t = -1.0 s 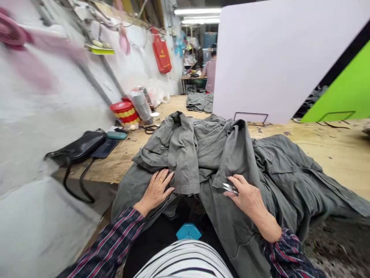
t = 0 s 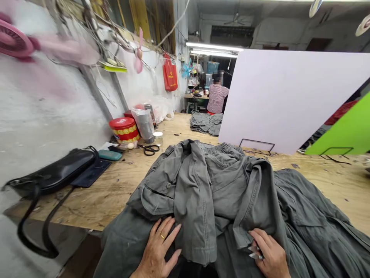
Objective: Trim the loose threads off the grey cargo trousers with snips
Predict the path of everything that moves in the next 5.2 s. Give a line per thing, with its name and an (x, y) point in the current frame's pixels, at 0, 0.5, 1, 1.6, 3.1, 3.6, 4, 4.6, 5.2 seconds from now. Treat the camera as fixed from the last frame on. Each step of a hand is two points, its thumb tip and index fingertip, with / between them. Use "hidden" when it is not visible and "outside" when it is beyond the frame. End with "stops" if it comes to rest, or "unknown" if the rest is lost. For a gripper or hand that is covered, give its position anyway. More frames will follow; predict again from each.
small metal thread snips: (256, 253) outside outside (265, 275) (253, 272) outside outside outside outside
left hand: (173, 244)/(180, 225) outside (221, 249)/(235, 246) (244, 265)/(246, 268) (238, 252)/(238, 246) outside/(242, 277) (215, 257)/(228, 245) (224, 261)/(237, 269) (228, 266)/(239, 271)
right hand: (259, 244)/(247, 233) (249, 265)/(240, 254) outside/(260, 270) (250, 262)/(246, 258) outside outside/(273, 275) outside/(266, 265) outside/(271, 275) outside/(258, 276)

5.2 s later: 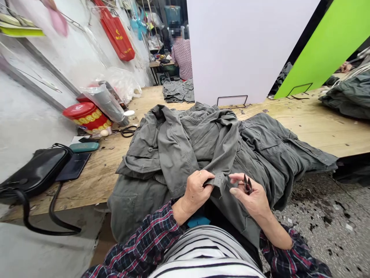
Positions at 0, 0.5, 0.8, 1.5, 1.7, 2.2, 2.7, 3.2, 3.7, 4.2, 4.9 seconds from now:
small metal thread snips: (247, 185) (235, 185) (229, 184) (239, 179) (240, 183) (234, 182) (236, 175) (238, 176) (243, 177) (248, 176) (230, 187)
left hand: (208, 181)/(215, 181) (215, 182)/(216, 184) (216, 184)/(218, 186) (214, 171)/(215, 178) (215, 171)/(218, 173) (205, 163)/(209, 160) (201, 163)/(203, 160) (224, 184)/(227, 171) (219, 181)/(222, 163) (230, 195)/(233, 187) (224, 186)/(227, 185)
right hand: (229, 188)/(228, 179) (241, 172)/(240, 177) (229, 186)/(229, 191) (229, 178)/(224, 180) (228, 180)/(228, 176) (219, 183)/(224, 171) (227, 182)/(224, 177) (228, 179)/(229, 178) (229, 178)/(231, 183) (232, 176)/(234, 181) (232, 188)/(241, 201)

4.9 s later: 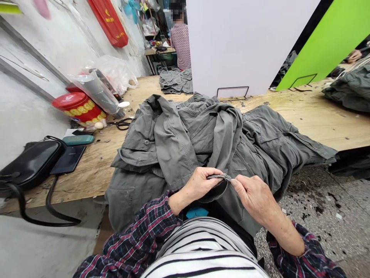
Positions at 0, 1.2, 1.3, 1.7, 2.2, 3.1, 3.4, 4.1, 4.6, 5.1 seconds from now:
small metal thread snips: (230, 179) (226, 180) (228, 179) (225, 179) (244, 181) (242, 180) (248, 166) (233, 181) (232, 178) (246, 189)
left hand: (223, 179)/(226, 178) (221, 180)/(227, 179) (221, 180)/(227, 178) (222, 181)/(227, 180) (214, 175)/(212, 172) (219, 181)/(227, 171) (225, 179)/(229, 179) (226, 175)/(229, 176) (227, 177)/(229, 178) (224, 188)/(227, 187)
right hand: (231, 181)/(239, 193) (228, 182)/(236, 189) (229, 182)/(238, 188) (227, 180)/(234, 188) (235, 179)/(234, 172) (229, 174)/(229, 179) (235, 166)/(236, 172) (235, 185)/(239, 193) (232, 179)/(237, 188) (233, 189)/(231, 177)

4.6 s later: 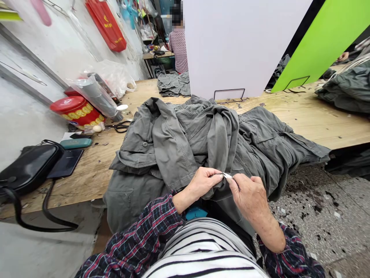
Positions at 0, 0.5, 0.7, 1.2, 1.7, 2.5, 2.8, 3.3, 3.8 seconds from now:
grey cargo trousers: (196, 141) (196, 140) (195, 141) (196, 145) (192, 155) (197, 156) (202, 150) stops
small metal thread snips: (229, 178) (243, 187) (241, 191) (243, 196) (240, 220) (274, 227) (315, 230) (264, 210) (236, 206)
left hand: (224, 176)/(227, 178) (221, 187)/(224, 186) (204, 195)/(214, 194) (203, 199)/(207, 201) (208, 213)/(210, 213) (202, 206)/(203, 207) (235, 267)/outside (206, 245)/(209, 249) (185, 183)/(191, 181)
right hand: (229, 179)/(234, 188) (230, 188)/(229, 176) (237, 191)/(235, 190) (240, 195)/(241, 191) (241, 216)/(237, 206) (271, 229)/(265, 217) (309, 228)/(301, 213) (255, 209)/(257, 202) (230, 203)/(230, 197)

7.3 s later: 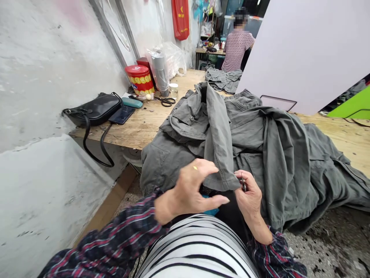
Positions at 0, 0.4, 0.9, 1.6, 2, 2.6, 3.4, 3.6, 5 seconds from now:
small metal thread snips: (243, 184) (246, 172) (244, 173) (227, 176) (234, 184) (250, 178) (234, 186) (232, 185) (229, 184)
left hand: (222, 198)/(219, 171) (212, 167)/(213, 150) (215, 167)/(216, 161) (221, 166)/(222, 157) (216, 172)/(220, 164) (186, 177)/(194, 173) (221, 177)/(216, 175) (224, 179)/(218, 176) (227, 181)/(220, 179)
right hand: (236, 184)/(234, 178) (236, 170)/(233, 173) (231, 173)/(232, 174) (227, 177)/(230, 178) (229, 177)/(228, 175) (239, 175)/(241, 169) (232, 190)/(231, 184) (231, 189)/(231, 183) (231, 187)/(231, 186)

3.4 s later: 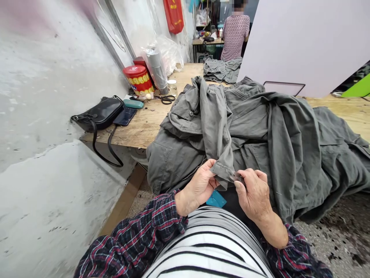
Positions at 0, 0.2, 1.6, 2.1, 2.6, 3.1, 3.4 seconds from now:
small metal thread snips: (238, 177) (235, 176) (233, 175) (248, 184) (250, 171) (244, 183) (246, 178)
left hand: (223, 169)/(219, 167) (226, 171)/(220, 169) (229, 173)/(223, 171) (216, 177)/(220, 172) (218, 161)/(217, 168) (219, 166)/(213, 169) (224, 171)/(215, 170)
right hand: (236, 181)/(235, 175) (234, 180)/(234, 175) (235, 178)/(235, 177) (239, 177)/(235, 174) (237, 169)/(236, 173) (228, 178)/(229, 170) (231, 172)/(232, 177)

